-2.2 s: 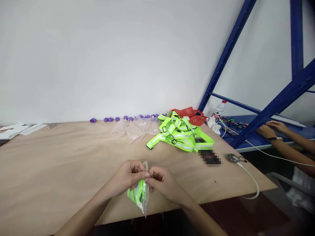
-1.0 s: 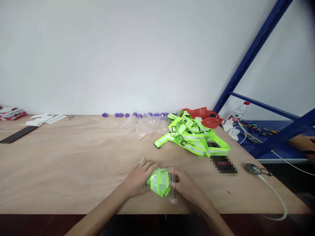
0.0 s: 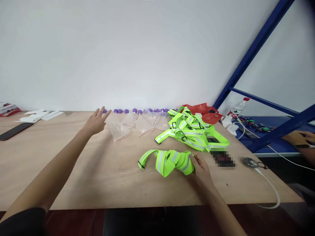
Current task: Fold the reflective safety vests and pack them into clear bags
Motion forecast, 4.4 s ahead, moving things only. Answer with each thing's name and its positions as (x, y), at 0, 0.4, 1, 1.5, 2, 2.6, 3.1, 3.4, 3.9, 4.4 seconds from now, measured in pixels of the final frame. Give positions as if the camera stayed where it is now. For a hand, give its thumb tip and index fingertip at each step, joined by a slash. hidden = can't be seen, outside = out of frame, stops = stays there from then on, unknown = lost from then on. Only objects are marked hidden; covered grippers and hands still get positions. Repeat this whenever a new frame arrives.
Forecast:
neon reflective safety vest: (170, 162) (178, 166) (171, 160) (168, 173) (165, 170) (165, 171) (165, 171) (164, 172) (166, 169) (171, 161)
clear zip bag: (119, 130) (107, 123) (97, 124) stops
left hand: (105, 121)/(110, 111) (114, 135)/(120, 127) (159, 155)/(161, 147) (160, 154)/(164, 151) (153, 151)/(161, 148) (152, 154)/(162, 150) (153, 155)/(162, 150) (151, 157)/(162, 151) (149, 162)/(160, 152) (154, 153)/(155, 155)
right hand: (190, 156)/(188, 155) (197, 151)/(194, 155) (196, 156)/(192, 156) (170, 163)/(169, 153) (172, 162)/(169, 155) (171, 162)/(167, 153) (170, 162)/(167, 155) (169, 164)/(166, 156) (176, 163)/(171, 156) (183, 152)/(181, 149)

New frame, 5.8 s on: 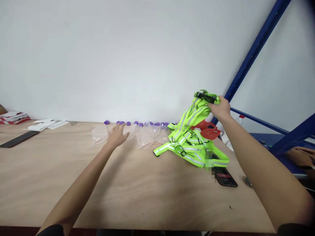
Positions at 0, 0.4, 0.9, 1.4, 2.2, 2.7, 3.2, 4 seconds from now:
neon reflective safety vest: (196, 111) (181, 133) (187, 134) (187, 134) hidden hidden hidden hidden
clear zip bag: (99, 134) (109, 130) (111, 130) stops
clear zip bag: (146, 137) (146, 137) (142, 134) (144, 130) (135, 135) stops
pile of neon reflective vests: (194, 147) (194, 147) (194, 147) (194, 147) (189, 140) (190, 137) (193, 139) (191, 142)
left hand: (130, 131)/(126, 123) (116, 131)/(113, 135) (129, 139)/(128, 134) (152, 136)/(152, 125) (165, 158)/(168, 148) (186, 149)/(181, 140) (191, 152)/(184, 142) (151, 190)/(156, 176)
right hand: (206, 103)/(211, 102) (181, 127)/(183, 121) (140, 145)/(139, 139) (159, 141)/(160, 138) (188, 150)/(188, 136) (201, 145)/(204, 135) (221, 180)/(233, 171) (202, 197)/(199, 187)

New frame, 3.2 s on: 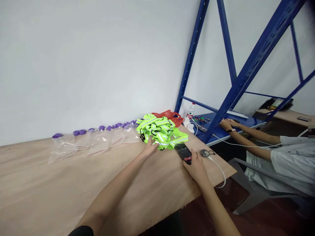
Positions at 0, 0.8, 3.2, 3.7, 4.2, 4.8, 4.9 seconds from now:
neon reflective safety vest: hidden hidden hidden (105, 177) (121, 180) (127, 164) (126, 161)
left hand: (160, 143)/(154, 135) (124, 197)/(129, 180) (107, 173)/(74, 151) (72, 177)/(77, 165) (105, 172)/(118, 152) (106, 171)/(118, 159) (97, 169)/(109, 153)
right hand: (185, 159)/(192, 149) (172, 181)/(169, 172) unknown

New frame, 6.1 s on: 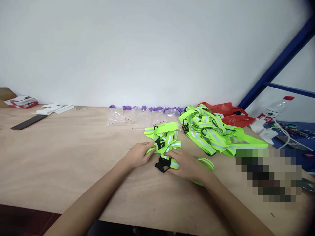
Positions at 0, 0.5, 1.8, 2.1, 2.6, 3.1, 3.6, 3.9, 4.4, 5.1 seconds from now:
neon reflective safety vest: (166, 146) (164, 146) (168, 149) (163, 156) (170, 168) (169, 165) (171, 173) (167, 176) stops
left hand: (156, 150)/(157, 151) (157, 162)/(158, 146) (137, 133)/(138, 142) (147, 142)/(144, 146) (143, 146)/(144, 157) (154, 155)/(156, 142) (158, 157)/(157, 162) (158, 145)/(161, 154) (153, 141)/(155, 135) (145, 137)/(145, 135)
right hand: (169, 170)/(164, 157) (174, 153)/(179, 162) (218, 130)/(211, 130) (196, 152)/(190, 151) (185, 139)/(188, 143) (175, 147)/(174, 147) (184, 138)/(186, 138) (174, 153)/(172, 155) (177, 145)/(176, 146) (195, 177)/(193, 173)

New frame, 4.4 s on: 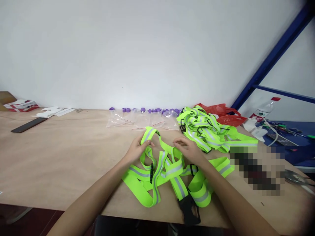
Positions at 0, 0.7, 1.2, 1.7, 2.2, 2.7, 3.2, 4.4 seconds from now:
neon reflective safety vest: (167, 170) (167, 172) (168, 166) (162, 159) (162, 155) (154, 147) (164, 139) (176, 149)
left hand: (152, 140)/(153, 135) (144, 137)/(144, 135) (160, 140)/(161, 139) (135, 105)/(131, 105) (154, 98)/(153, 91) (145, 90)/(136, 86) (137, 87)/(132, 90) (122, 87)/(123, 85)
right hand: (174, 143)/(173, 144) (192, 173)/(190, 170) (196, 151)/(194, 151) (195, 142)/(199, 144) (192, 129)/(195, 131) (159, 124)/(168, 132) (192, 96)/(188, 105) (237, 84)/(227, 98)

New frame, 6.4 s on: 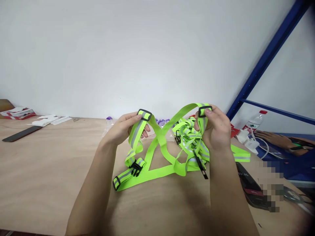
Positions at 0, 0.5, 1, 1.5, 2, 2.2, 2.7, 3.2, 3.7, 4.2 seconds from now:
neon reflective safety vest: (161, 149) (162, 153) (157, 153) (153, 153) (156, 154) (158, 154) (155, 152) (156, 149) stops
left hand: (145, 117)/(148, 122) (164, 122)/(167, 132) (159, 115)/(163, 110) (155, 111)/(157, 105) (154, 118)/(159, 117) (156, 120)/(160, 120) (158, 119)/(156, 124) (143, 107)/(143, 115) (153, 113)/(158, 121) (163, 118)/(170, 123)
right hand: (204, 108)/(202, 111) (177, 124)/(174, 113) (164, 128)/(170, 118) (158, 130)/(158, 126) (169, 121)/(172, 121) (170, 117)/(173, 121) (175, 121)/(176, 124) (194, 110)/(190, 118) (187, 112)/(189, 119) (169, 119)/(169, 121)

